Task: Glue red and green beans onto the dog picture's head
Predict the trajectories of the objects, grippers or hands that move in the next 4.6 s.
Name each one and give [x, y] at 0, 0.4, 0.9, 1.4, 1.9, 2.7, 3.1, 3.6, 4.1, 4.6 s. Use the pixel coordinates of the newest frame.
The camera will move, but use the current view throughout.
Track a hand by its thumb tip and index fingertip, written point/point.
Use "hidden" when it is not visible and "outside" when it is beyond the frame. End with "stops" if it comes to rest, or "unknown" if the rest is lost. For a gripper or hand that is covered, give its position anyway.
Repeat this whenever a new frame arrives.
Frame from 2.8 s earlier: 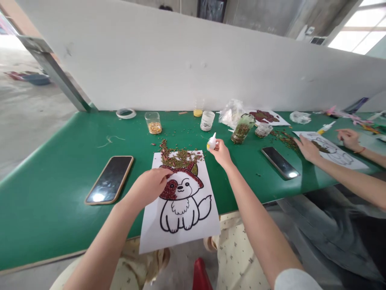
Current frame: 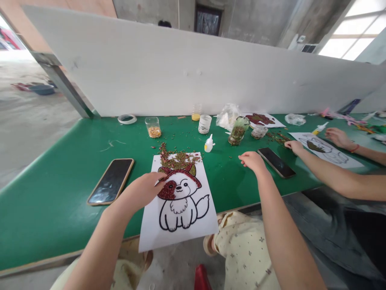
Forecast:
small white glue bottle with yellow label: [209, 144] [209, 144] [209, 144] [209, 144] [212, 141] [169, 170] [152, 167] [152, 166] [156, 171] [154, 174]
left hand: [165, 180]/[168, 177] [155, 171]/[158, 165] [145, 170]/[149, 166] [146, 170]/[150, 167] [148, 168]/[152, 164] [167, 172]/[171, 165] [155, 171]/[156, 170] [156, 170]/[154, 177] unknown
right hand: [239, 157]/[240, 161] [233, 154]/[232, 151] [219, 158]/[220, 162] [210, 156]/[210, 158] [206, 143]/[209, 141] [173, 166]/[169, 168] [155, 169]/[152, 167] [156, 169]/[152, 164] [153, 185]/[149, 165] [150, 184]/[148, 175]

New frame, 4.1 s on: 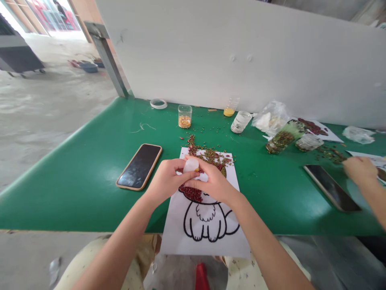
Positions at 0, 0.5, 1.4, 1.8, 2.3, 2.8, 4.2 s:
right hand: [186, 183]/[183, 158] [182, 180]/[180, 169] [183, 180]/[180, 171] [183, 180]/[180, 171] [182, 180]/[180, 171] [182, 180]/[180, 168] [192, 173]/[198, 159]

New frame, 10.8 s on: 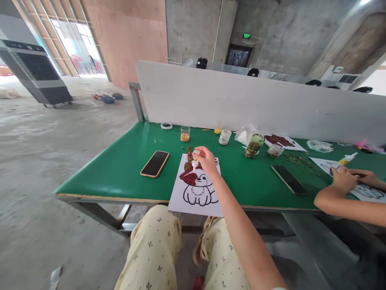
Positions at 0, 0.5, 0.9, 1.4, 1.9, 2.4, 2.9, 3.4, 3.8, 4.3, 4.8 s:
small white glue bottle with yellow label: [196, 157] [191, 158] [188, 156] [186, 159] [187, 157] [184, 160] stops
right hand: [194, 153]/[195, 151] [191, 152]/[192, 150] [189, 155]/[187, 149] [185, 159]/[185, 150] [187, 158]/[186, 153] [182, 168]/[180, 161] [183, 168]/[183, 167] [182, 169]/[182, 166] [183, 168]/[183, 166] [184, 167]/[183, 164] [185, 167]/[186, 165]

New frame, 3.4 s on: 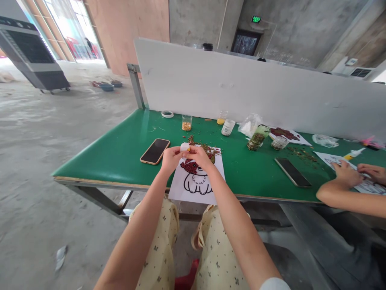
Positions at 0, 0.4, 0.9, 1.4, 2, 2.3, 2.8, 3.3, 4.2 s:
small white glue bottle with yellow label: [185, 149] [185, 149] [186, 149] [187, 148] [188, 148] [189, 148] [190, 148] stops
left hand: [188, 152]/[188, 152] [187, 152]/[188, 152] [188, 151]/[189, 152] [189, 151]/[190, 151] [190, 150]/[191, 152] [192, 150]/[191, 152] [193, 151]/[193, 152] [194, 151]/[194, 152] [196, 151]/[196, 150]
right hand: [182, 155]/[181, 153] [182, 155]/[182, 153] [184, 154]/[183, 152] [185, 154]/[185, 152] [186, 154]/[187, 152] [187, 154]/[186, 151] [187, 154]/[187, 151] [188, 155]/[188, 150] [198, 145]/[200, 152]

